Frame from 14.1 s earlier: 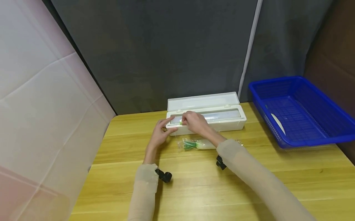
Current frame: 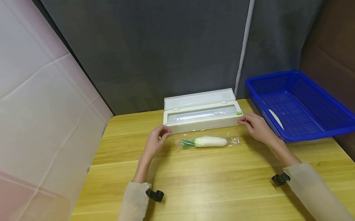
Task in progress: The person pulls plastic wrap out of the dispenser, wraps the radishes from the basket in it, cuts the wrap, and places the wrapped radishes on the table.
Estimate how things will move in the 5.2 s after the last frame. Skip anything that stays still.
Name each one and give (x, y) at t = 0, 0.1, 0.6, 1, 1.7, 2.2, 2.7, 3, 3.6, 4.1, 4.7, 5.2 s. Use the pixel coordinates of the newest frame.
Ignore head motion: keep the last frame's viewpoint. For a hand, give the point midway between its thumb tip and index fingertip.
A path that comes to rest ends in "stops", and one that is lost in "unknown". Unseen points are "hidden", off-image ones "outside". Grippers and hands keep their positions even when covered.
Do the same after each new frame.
sheet of clear plastic wrap: (206, 137) (206, 137) (206, 139) (207, 141) stops
left hand: (164, 133) (164, 133) (164, 137) (164, 140) (165, 146) (167, 150) (169, 150) (170, 149) (172, 147) (176, 140) (185, 143) (183, 142)
right hand: (231, 122) (231, 123) (233, 126) (233, 131) (233, 140) (231, 145) (230, 146) (229, 145) (226, 141) (219, 138) (211, 143) (211, 142)

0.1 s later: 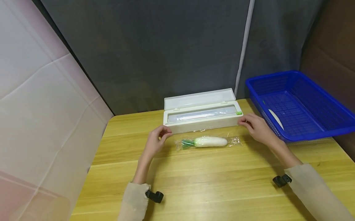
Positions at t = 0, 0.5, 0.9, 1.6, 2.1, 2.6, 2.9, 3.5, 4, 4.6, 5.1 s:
sheet of clear plastic wrap: (206, 137) (206, 139) (207, 141) stops
left hand: (164, 133) (165, 137) (164, 140) (166, 146) (168, 150) (169, 150) (170, 149) (172, 147) (176, 140) (185, 143) (183, 142)
right hand: (232, 123) (233, 127) (233, 131) (233, 140) (231, 145) (230, 146) (229, 145) (227, 141) (219, 138) (211, 143) (211, 142)

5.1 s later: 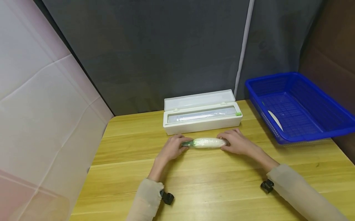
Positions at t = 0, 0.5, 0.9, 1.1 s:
white radish with green leaves: (205, 143) (205, 142) (205, 137) (205, 133)
sheet of clear plastic wrap: (205, 143) (206, 143) (205, 138) (206, 133)
left hand: (183, 143) (182, 143) (180, 140) (178, 137)
right hand: (211, 143) (212, 141) (216, 135) (218, 130)

